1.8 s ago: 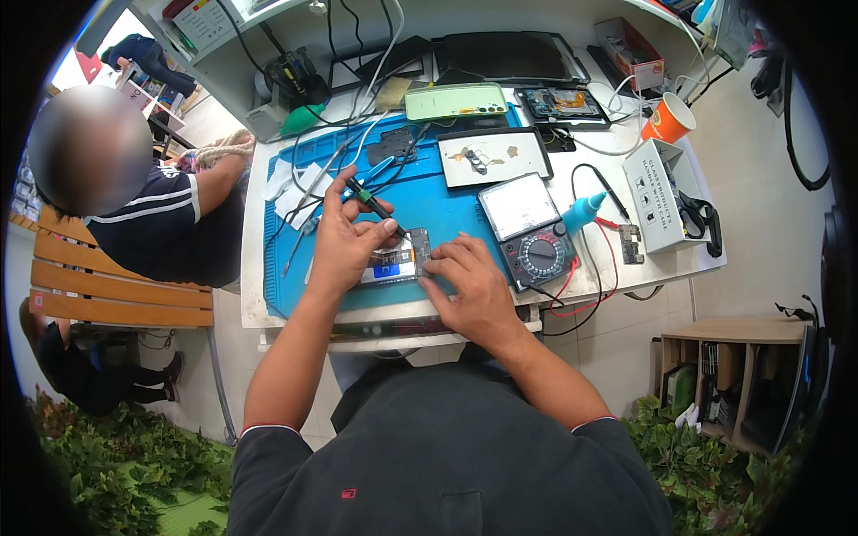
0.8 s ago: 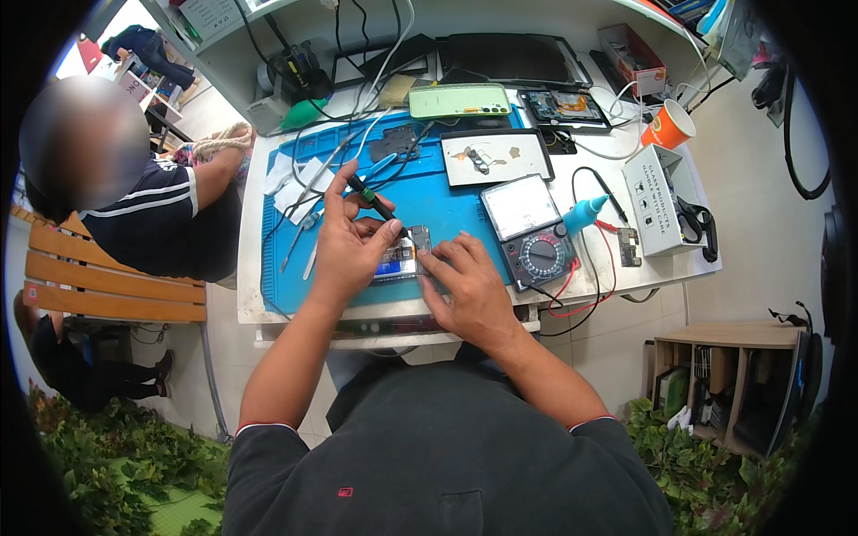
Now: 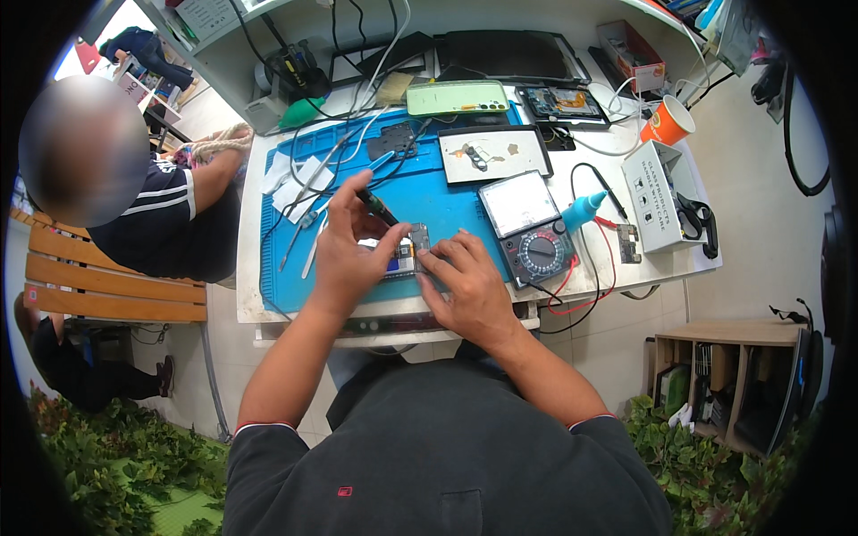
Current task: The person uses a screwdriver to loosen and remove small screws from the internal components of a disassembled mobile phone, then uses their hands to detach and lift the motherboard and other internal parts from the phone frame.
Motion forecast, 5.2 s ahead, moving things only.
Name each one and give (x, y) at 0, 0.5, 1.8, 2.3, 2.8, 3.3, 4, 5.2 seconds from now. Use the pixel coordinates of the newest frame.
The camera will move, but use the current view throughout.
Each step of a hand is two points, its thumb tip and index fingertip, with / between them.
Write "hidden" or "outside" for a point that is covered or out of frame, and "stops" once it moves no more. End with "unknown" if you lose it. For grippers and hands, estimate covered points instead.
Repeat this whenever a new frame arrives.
black and green precision screwdriver: (382, 213) (408, 235) (373, 201) (332, 280) (340, 265) (349, 250) (401, 125) (506, 129)
left hand: (402, 229)/(366, 174) (412, 247)/(419, 231) (396, 214)/(385, 169) (333, 286)/(346, 261) (337, 291)/(354, 267) (347, 263)/(359, 241) (409, 98)/(426, 105) (520, 147)/(507, 111)
right hand: (425, 280)/(423, 256) (425, 280)/(425, 266) (426, 278)/(418, 251) (431, 279)/(422, 251) (432, 281)/(424, 256) (435, 279)/(430, 256) (422, 282)/(419, 268) (414, 300)/(422, 292)

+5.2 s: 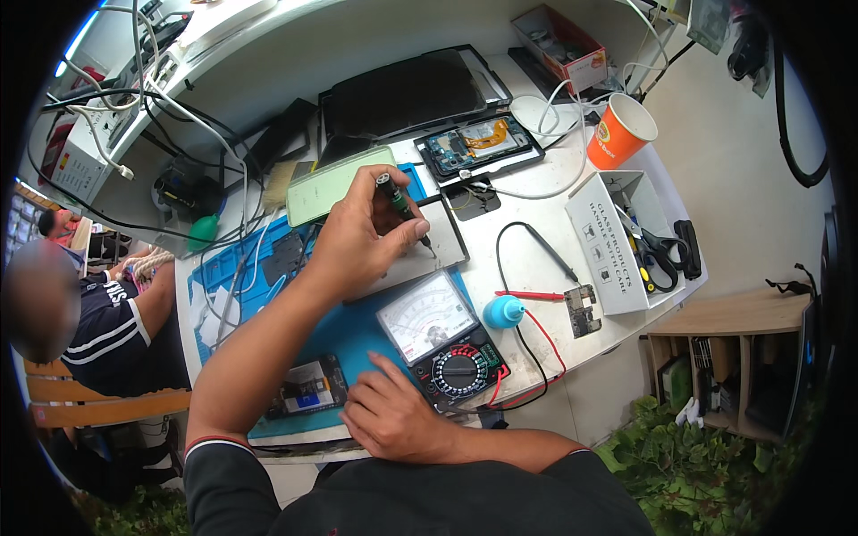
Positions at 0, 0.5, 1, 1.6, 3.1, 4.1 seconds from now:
black and green precision screwdriver: (404, 209) (407, 210) (398, 208) (367, 216) (263, 294) (258, 309)
left hand: (424, 229)/(402, 184) (426, 229)/(408, 183) (417, 225)/(400, 180) (390, 231)/(362, 180) (280, 300)/(249, 268) (275, 313)/(227, 270)
right hand: (348, 418)/(353, 410) (347, 415)/(354, 409) (349, 413)/(357, 408) (348, 411)/(356, 409) (336, 324)/(333, 309) (341, 313)/(339, 307)

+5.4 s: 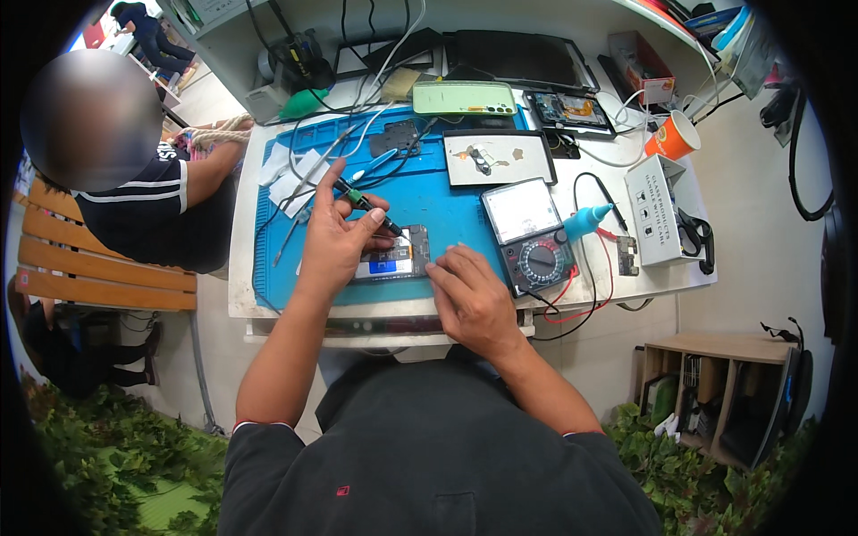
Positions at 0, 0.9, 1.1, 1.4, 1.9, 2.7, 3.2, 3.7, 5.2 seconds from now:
black and green precision screwdriver: (366, 205) (376, 227) (375, 227) (375, 227) (375, 226) (377, 228) (386, 236) hidden hidden
left hand: (382, 211)/(344, 164) (387, 235)/(359, 176) (388, 234)/(360, 176) (388, 235)/(361, 177) (390, 234)/(362, 176) (389, 235)/(362, 176) (403, 260)/(381, 187) (412, 285)/(424, 256) (414, 277)/(425, 263)

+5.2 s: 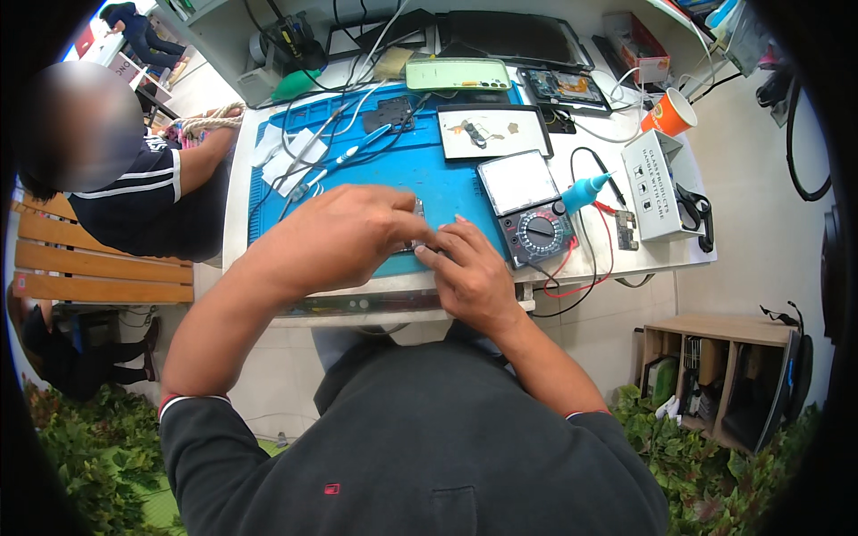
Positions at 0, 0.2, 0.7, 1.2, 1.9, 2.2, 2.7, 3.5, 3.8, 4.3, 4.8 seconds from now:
black and green precision screwdriver: hidden hidden hidden hidden hidden (405, 224) hidden hidden hidden (387, 227) (363, 150)
left hand: (410, 250)/(421, 235) (409, 250)/(422, 238) (403, 250)/(423, 235) (407, 242)/(423, 228) (423, 248)/(423, 240) (401, 241)/(413, 231) (410, 247)/(428, 233) (408, 242)/(429, 227) (407, 242)/(443, 221) (400, 244)/(390, 181) (378, 165)/(346, 95)

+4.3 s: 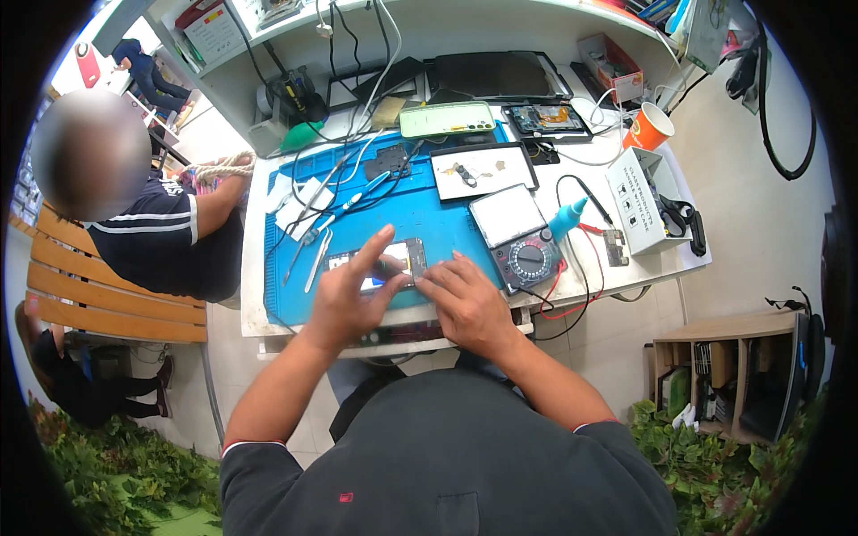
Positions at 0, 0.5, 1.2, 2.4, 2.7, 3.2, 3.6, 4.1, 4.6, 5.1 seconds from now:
black and green precision screwdriver: (390, 265) (365, 197) (374, 210) (388, 220) (386, 220) (413, 260) (410, 252) hidden hidden hidden
left hand: (403, 280)/(390, 224) (380, 210)/(347, 147) (392, 210)/(354, 168) (409, 223)/(376, 181) (406, 228)/(372, 181) (425, 268)/(422, 235) (406, 264)/(413, 250) (412, 264)/(431, 246) (422, 257)/(445, 240) (411, 257)/(443, 238)

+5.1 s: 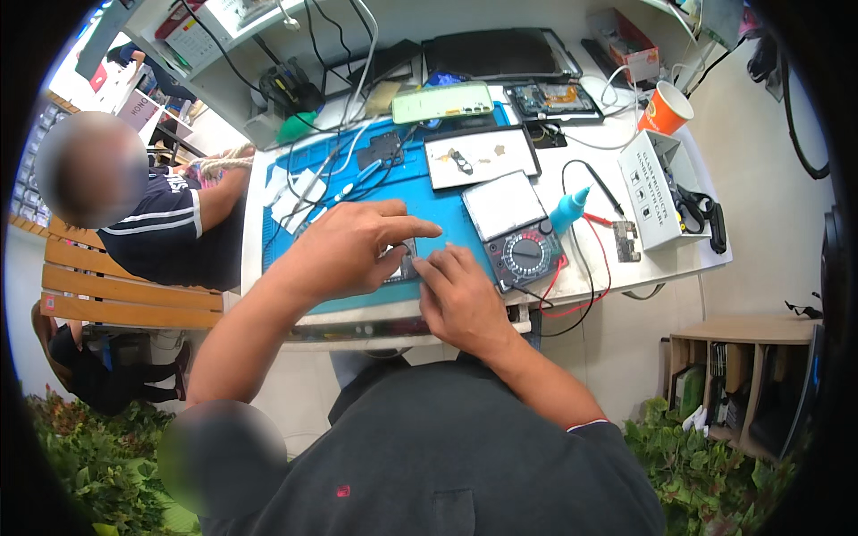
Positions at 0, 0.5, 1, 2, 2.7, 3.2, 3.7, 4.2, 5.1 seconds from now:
black and green precision screwdriver: hidden (366, 190) (378, 166) (356, 222) (362, 225) (378, 223) (383, 223) (381, 221) (362, 197)
left hand: (400, 251)/(432, 231) (374, 203)/(359, 135) (390, 176)/(368, 121) (370, 233)/(320, 187) (376, 237)/(330, 190) (389, 234)/(383, 201) (389, 232)/(408, 214) (388, 232)/(415, 208) (374, 208)/(388, 152)

